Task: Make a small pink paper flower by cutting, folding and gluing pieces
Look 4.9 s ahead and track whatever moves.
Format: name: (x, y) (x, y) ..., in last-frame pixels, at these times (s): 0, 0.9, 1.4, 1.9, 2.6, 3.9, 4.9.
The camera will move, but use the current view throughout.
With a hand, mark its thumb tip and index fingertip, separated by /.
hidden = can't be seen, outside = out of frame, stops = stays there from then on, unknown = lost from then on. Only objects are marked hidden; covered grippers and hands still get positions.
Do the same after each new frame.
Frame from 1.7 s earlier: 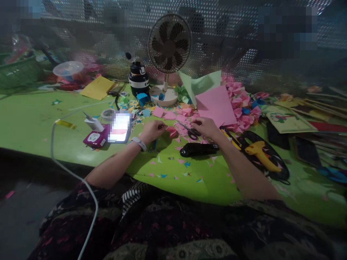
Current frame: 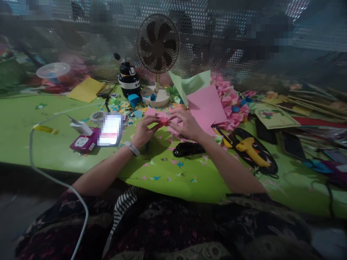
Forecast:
folded pink paper petal: (164, 121) (180, 117) (178, 114) hidden hidden hidden hidden
small pink paper square: (151, 112) (151, 112) (151, 112) (151, 112) (151, 112) hidden (168, 121)
left hand: (162, 124)/(161, 123) (154, 121)/(153, 111) (146, 114)/(143, 104) (147, 115)/(143, 105) (140, 113)/(138, 102) unknown
right hand: (170, 124)/(169, 122) (178, 118)/(180, 120) (177, 117)/(177, 117) (201, 120)/(200, 121) (202, 120)/(205, 120) (185, 128)/(185, 129) (170, 125)/(172, 126)

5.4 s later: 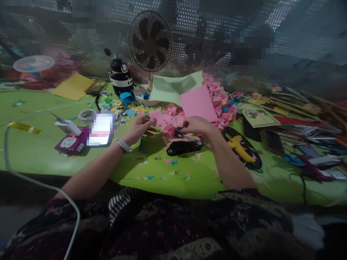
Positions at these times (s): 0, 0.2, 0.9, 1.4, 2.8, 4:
black-handled scissors: (178, 131) (177, 131) (172, 120) (166, 122) stops
small pink paper square: (156, 118) (157, 119) (150, 112) (146, 112) (141, 111) (142, 112)
left hand: (159, 121)/(154, 122) (159, 122)/(154, 122) (155, 118)/(148, 120) (155, 117)/(152, 116) (151, 112)/(150, 114) (152, 113)/(151, 115)
right hand: (180, 131)/(184, 130) (180, 135)/(183, 134) (167, 121)/(175, 121) (163, 125)/(170, 124) (162, 127)/(168, 126) (161, 128)/(168, 127)

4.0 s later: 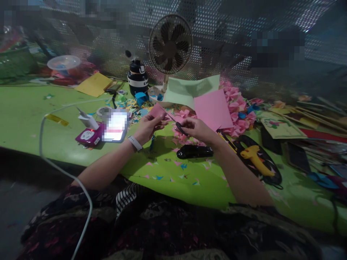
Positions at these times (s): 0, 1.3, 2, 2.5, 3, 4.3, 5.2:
black-handled scissors: (177, 125) (178, 124) (178, 124) (178, 125) (178, 125) (177, 129) (194, 127)
small pink paper square: (158, 112) (159, 113) (161, 113) (163, 114) (165, 116) (161, 122) (165, 134)
left hand: (166, 114)/(164, 116) (161, 110)/(158, 114) (163, 112)/(160, 115) (163, 113)/(161, 115) (164, 113)/(161, 116) (156, 106)/(161, 112) (160, 114)/(158, 113)
right hand: (175, 130)/(181, 129) (176, 129)/(182, 129) (176, 129)/(182, 129) (176, 129)/(182, 129) (175, 130)/(182, 130) (174, 132)/(181, 135) (191, 129)/(197, 131)

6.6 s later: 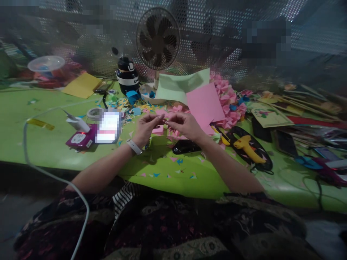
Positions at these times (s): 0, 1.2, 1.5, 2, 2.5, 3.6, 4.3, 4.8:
left hand: (164, 115)/(161, 118) (170, 129)/(164, 126) (169, 128)/(165, 124) (168, 124)/(164, 124) (168, 124)/(164, 124) (163, 118)/(163, 121) (160, 111)/(159, 126) (162, 118)/(157, 123)
right hand: (165, 124)/(168, 123) (171, 125)/(173, 126) (173, 124)/(174, 125) (169, 123)/(171, 123) stops

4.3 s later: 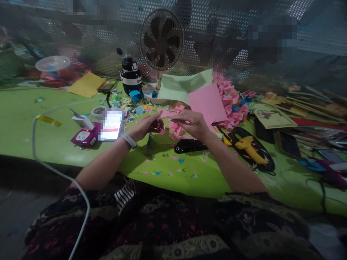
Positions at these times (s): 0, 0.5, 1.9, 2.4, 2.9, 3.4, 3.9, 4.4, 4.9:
thin pink paper strip: (169, 118) (167, 117) (157, 104) (173, 119) (176, 121) (173, 117) (173, 120) stops
blue pen-like tool: (149, 141) (149, 140) (177, 123) (187, 117) (189, 116) (187, 120) hidden hidden hidden
left hand: (163, 110)/(161, 125) (165, 117)/(160, 122) (157, 105)/(156, 110) (176, 121)/(172, 125) (174, 126)/(176, 126) (171, 120)/(171, 124) (171, 121)/(172, 123) (173, 123)/(173, 125) (174, 124)/(171, 127)
right hand: (174, 121)/(168, 121) (173, 120)/(168, 118) (182, 124)/(178, 122) (172, 118)/(179, 120) (174, 116)/(181, 119) (183, 108)/(181, 122) (176, 119)/(179, 133) (175, 121)/(179, 136) (174, 123)/(179, 137)

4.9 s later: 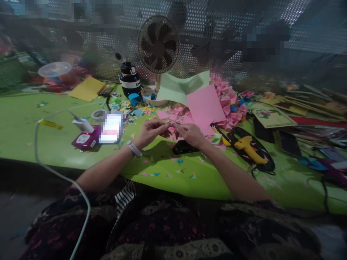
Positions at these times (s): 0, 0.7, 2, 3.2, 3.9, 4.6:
left hand: (171, 125)/(169, 129) (165, 119)/(164, 123) stops
right hand: (171, 124)/(177, 139) (172, 127)/(169, 129) (170, 130)/(168, 127) (171, 127)/(169, 128) stops

